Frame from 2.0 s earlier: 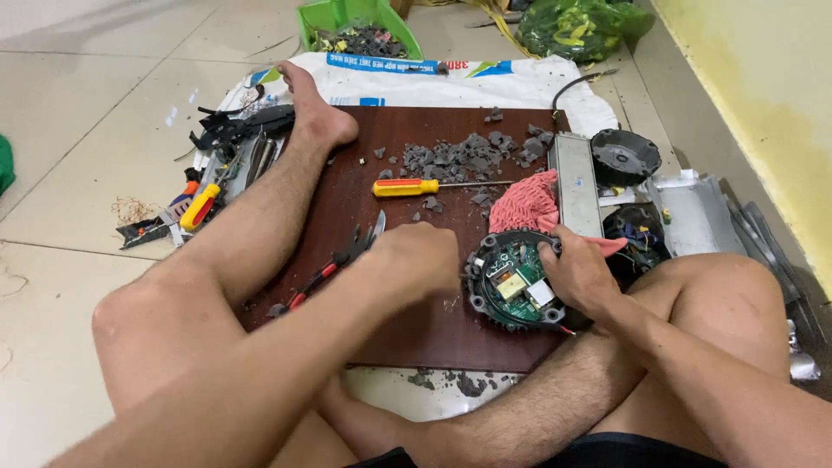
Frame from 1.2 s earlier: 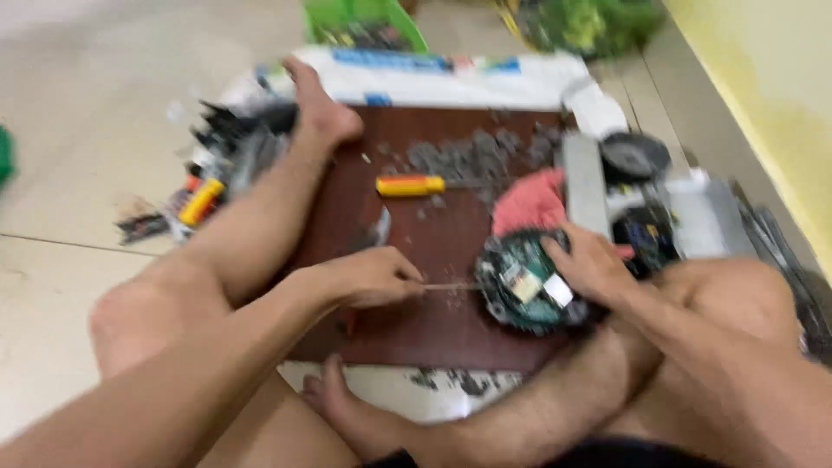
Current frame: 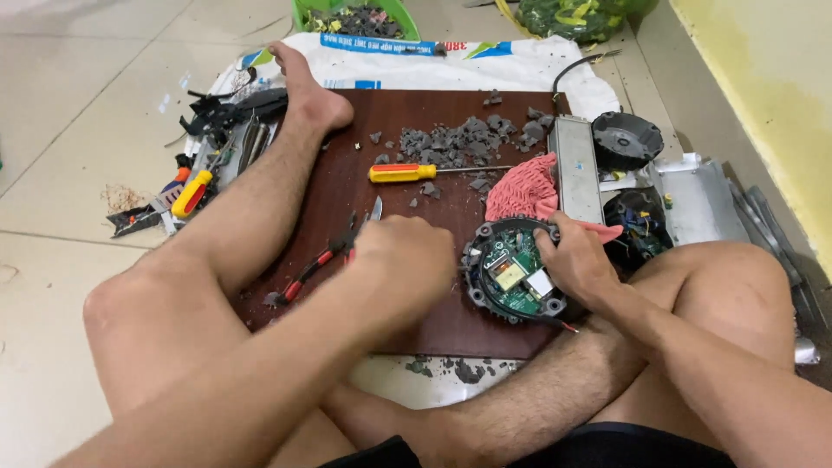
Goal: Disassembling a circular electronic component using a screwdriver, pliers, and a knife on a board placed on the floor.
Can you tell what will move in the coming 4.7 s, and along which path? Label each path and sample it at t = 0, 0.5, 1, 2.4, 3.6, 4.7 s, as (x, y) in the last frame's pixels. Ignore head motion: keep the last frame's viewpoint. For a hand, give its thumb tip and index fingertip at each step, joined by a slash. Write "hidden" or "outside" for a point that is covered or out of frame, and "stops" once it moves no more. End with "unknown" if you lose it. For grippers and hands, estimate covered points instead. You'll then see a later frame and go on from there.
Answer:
screwdriver with dark blue handle: hidden (420, 275) hidden (431, 269) (429, 296) (416, 304)
left hand: (423, 269)/(422, 271) (405, 279)/(415, 279) (426, 283)/(424, 291) (412, 272)/(422, 275) (417, 303)/(426, 312) (403, 302)/(405, 335)
right hand: (538, 233)/(544, 231) (538, 234)/(543, 233) (533, 232)/(542, 237) (539, 223)/(545, 223) (481, 273)/(482, 260) (494, 259)/(492, 252)

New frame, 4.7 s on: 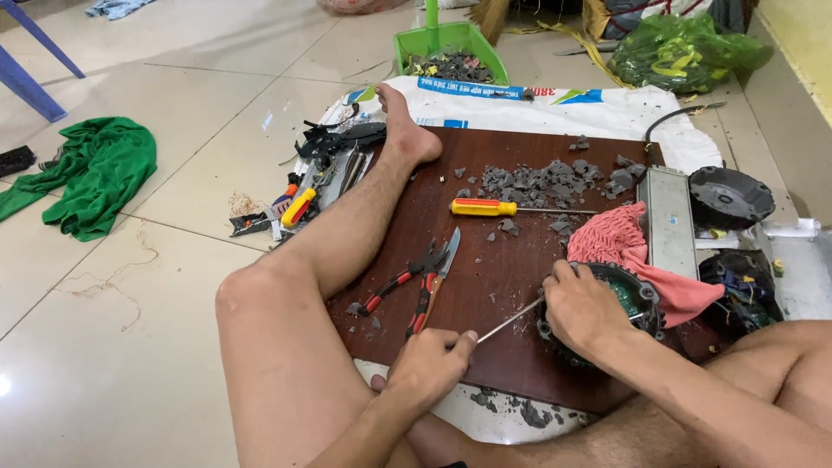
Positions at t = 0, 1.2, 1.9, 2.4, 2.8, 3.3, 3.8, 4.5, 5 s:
screwdriver with dark blue handle: (478, 341) (471, 325) (473, 327) (476, 333) (477, 336) (477, 336) (474, 337) (504, 301) (515, 303)
left hand: (466, 337)/(463, 370) (467, 332)/(460, 363) (469, 335)/(461, 362) (471, 342)/(465, 360) (472, 345)/(465, 363) (473, 345)/(466, 363) (471, 348)/(465, 364) (535, 320)/(531, 319) (536, 317)/(538, 324)
right hand: (563, 304)/(560, 296) (552, 248)/(544, 229) (561, 307)/(561, 301) (557, 317)/(562, 310) (553, 308)/(557, 310) (557, 306)/(563, 303) (545, 256)/(557, 271) (539, 300)/(538, 313) (548, 309)/(543, 309)

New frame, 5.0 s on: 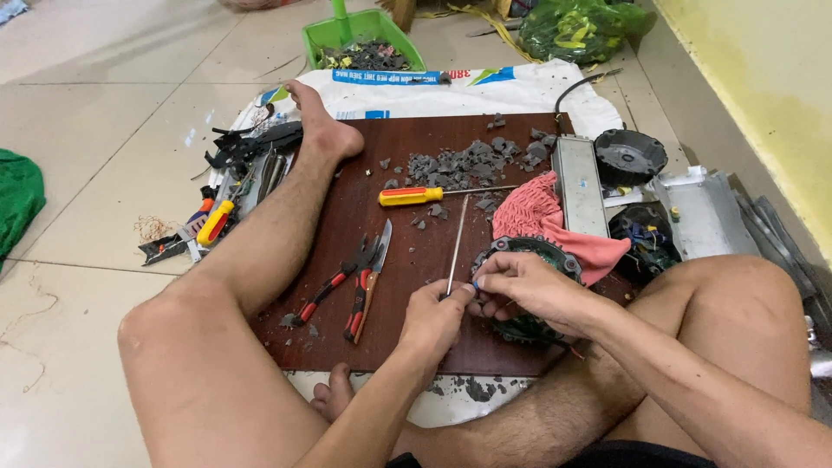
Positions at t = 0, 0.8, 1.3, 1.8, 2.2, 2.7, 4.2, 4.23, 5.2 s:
round black housing with green circuit board: (530, 289) (530, 289) (516, 289) (521, 297) (520, 295) (515, 283) (517, 296) (516, 298) (505, 277)
screwdriver with dark blue handle: (450, 283) (444, 296) (449, 291) (453, 286) (456, 282) (399, 318) (421, 298) stops
pliers with red and black handles: (347, 279) (347, 279) (347, 279) (347, 279) (347, 279) (347, 279) (434, 321) (434, 321) (450, 296)
left hand: (469, 294)/(473, 300) (441, 308)/(450, 297) (434, 328)/(441, 322) (435, 314)/(440, 317) (436, 294)/(447, 297) (392, 347)/(386, 325) (450, 328)/(438, 340) (447, 330)/(434, 338) (438, 335)/(428, 332)
right hand: (478, 284)/(475, 285) (543, 271)/(563, 257) (535, 258)/(543, 247) (539, 266)/(544, 257) (541, 265)/(543, 258) (470, 251)/(531, 210) (499, 265)/(512, 234) (502, 260)/(514, 235) (494, 221)/(497, 222)

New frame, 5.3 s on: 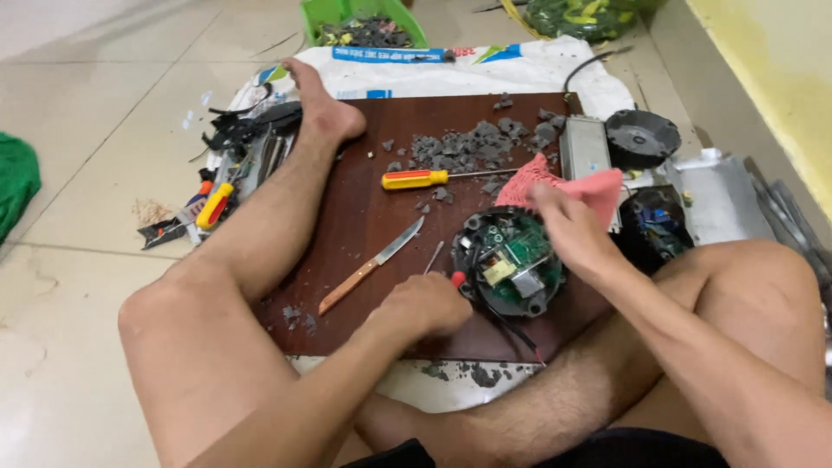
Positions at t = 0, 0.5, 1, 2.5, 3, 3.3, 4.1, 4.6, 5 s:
round black housing with green circuit board: (510, 261) (513, 258) (512, 268) (513, 284) (502, 282) (495, 278) (496, 302) (503, 292) (509, 282)
pliers with red and black handles: (456, 282) (449, 296) (443, 299) (488, 293) (469, 303) (459, 302) (463, 311) (453, 306) (393, 284)
left hand: (454, 298)/(435, 303) (441, 314)/(436, 342) (441, 320)/(430, 330) (470, 314)/(451, 303) (456, 320)/(440, 309) (448, 317)/(431, 302) (451, 326)/(448, 295) (441, 330)/(432, 309) (390, 292)/(372, 282)
right hand: (526, 182)/(529, 191) (551, 198)/(548, 222) (560, 208)/(555, 245) (562, 221)/(564, 235) (552, 226)/(549, 248) (557, 227)/(547, 246) (512, 238)/(509, 255) (521, 237)/(518, 256) (509, 256)/(530, 238)

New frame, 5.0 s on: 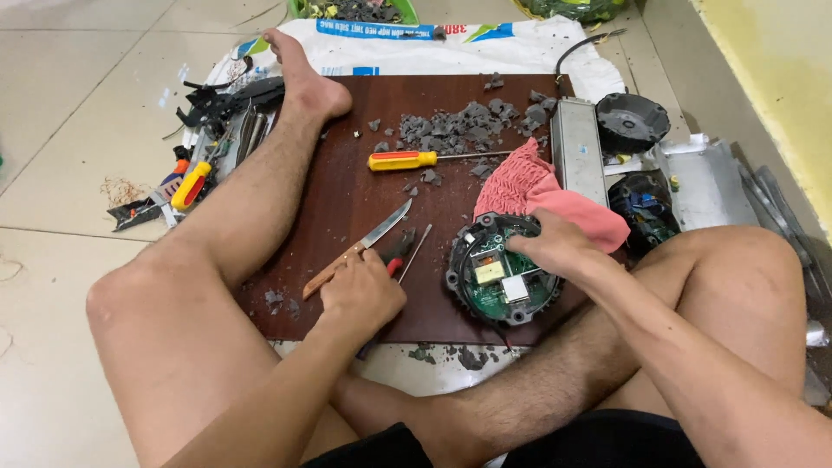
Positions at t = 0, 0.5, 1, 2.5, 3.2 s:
screwdriver with dark blue handle: (393, 290) (393, 290) (393, 290) (435, 290) (492, 302)
left hand: (385, 279)/(367, 268) (377, 270)/(354, 254) (384, 277)/(364, 271) (431, 302)/(438, 294) (484, 314)/(493, 300)
right hand: (506, 244)/(526, 227) (519, 247)/(525, 240) (510, 251)/(521, 234) (528, 248)/(531, 235) (523, 247)/(525, 234)

